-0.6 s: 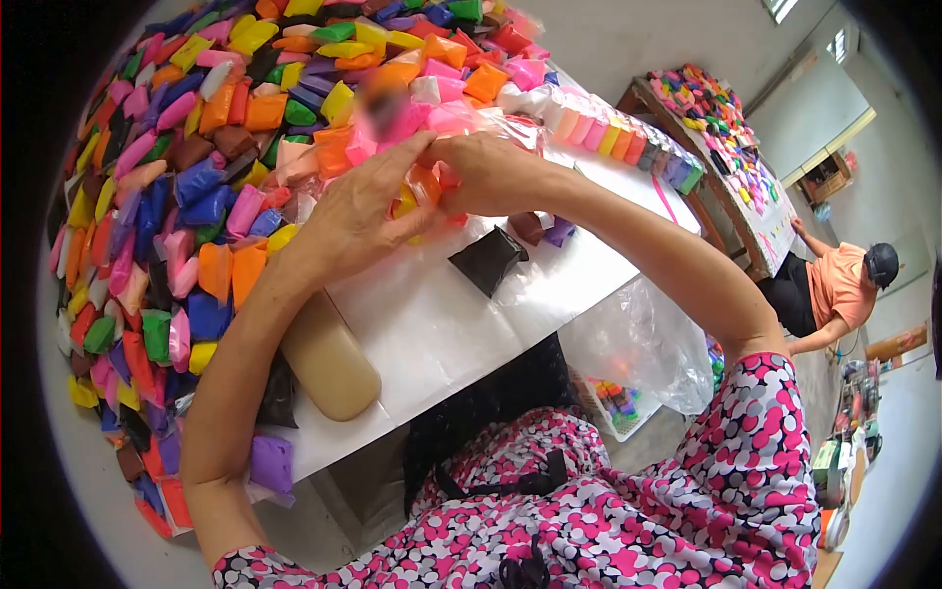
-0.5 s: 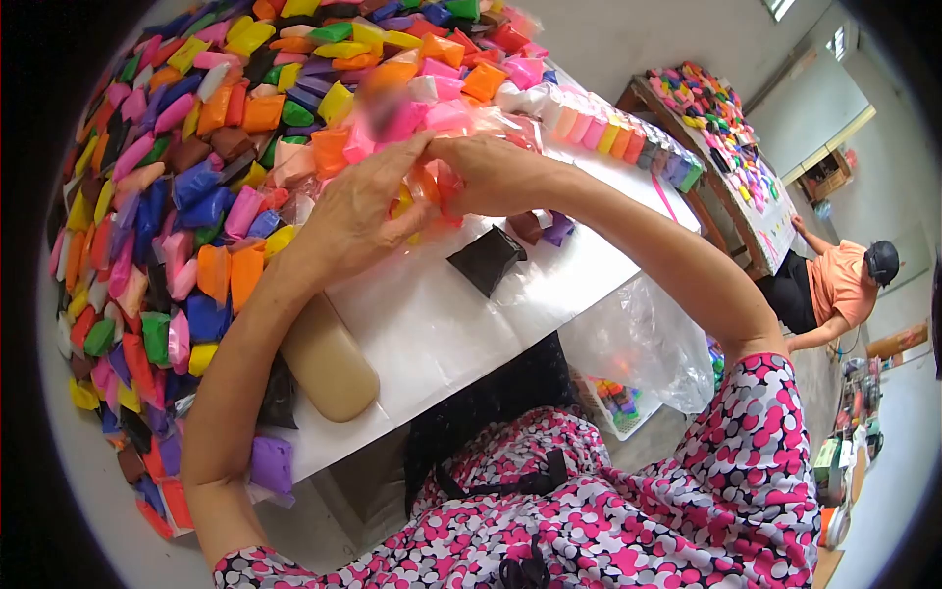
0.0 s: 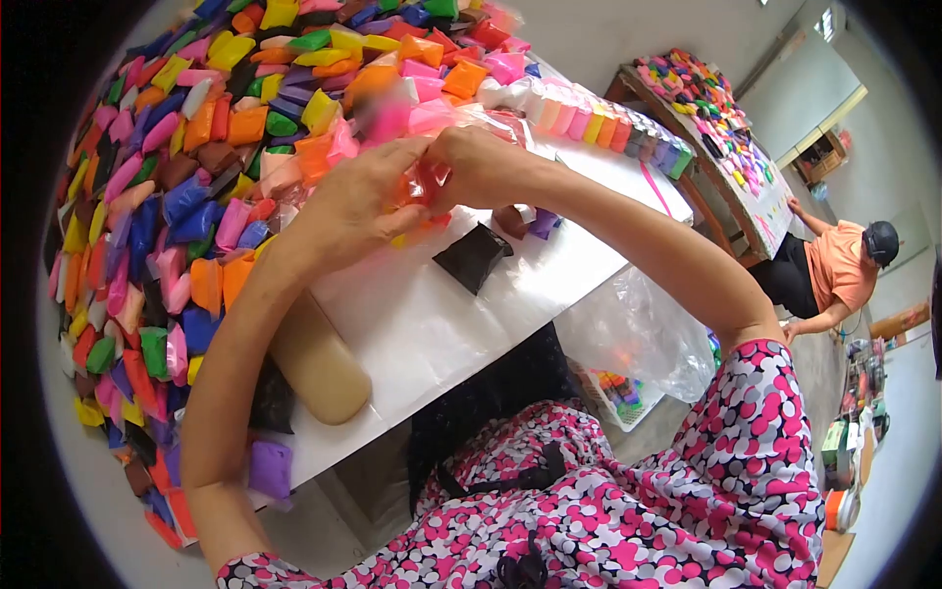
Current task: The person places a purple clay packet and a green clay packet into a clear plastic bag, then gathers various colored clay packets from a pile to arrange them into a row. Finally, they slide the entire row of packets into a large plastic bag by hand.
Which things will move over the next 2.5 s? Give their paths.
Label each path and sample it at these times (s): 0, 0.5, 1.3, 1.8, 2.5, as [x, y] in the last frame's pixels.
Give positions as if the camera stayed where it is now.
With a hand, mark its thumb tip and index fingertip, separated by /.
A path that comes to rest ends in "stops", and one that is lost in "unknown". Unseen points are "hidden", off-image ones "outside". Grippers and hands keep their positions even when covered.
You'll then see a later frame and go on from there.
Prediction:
black clay packet: [473, 258] [473, 258] [466, 221] [461, 193] hidden
left hand: [422, 203]/[433, 137] [424, 197]/[438, 165] [431, 206]/[436, 182] [422, 206]/[430, 185] [437, 192]/[457, 147]
right hand: [437, 215]/[437, 191] [463, 200]/[453, 173] [482, 282]/[472, 267] [477, 182]/[494, 174] [450, 182]/[467, 170]

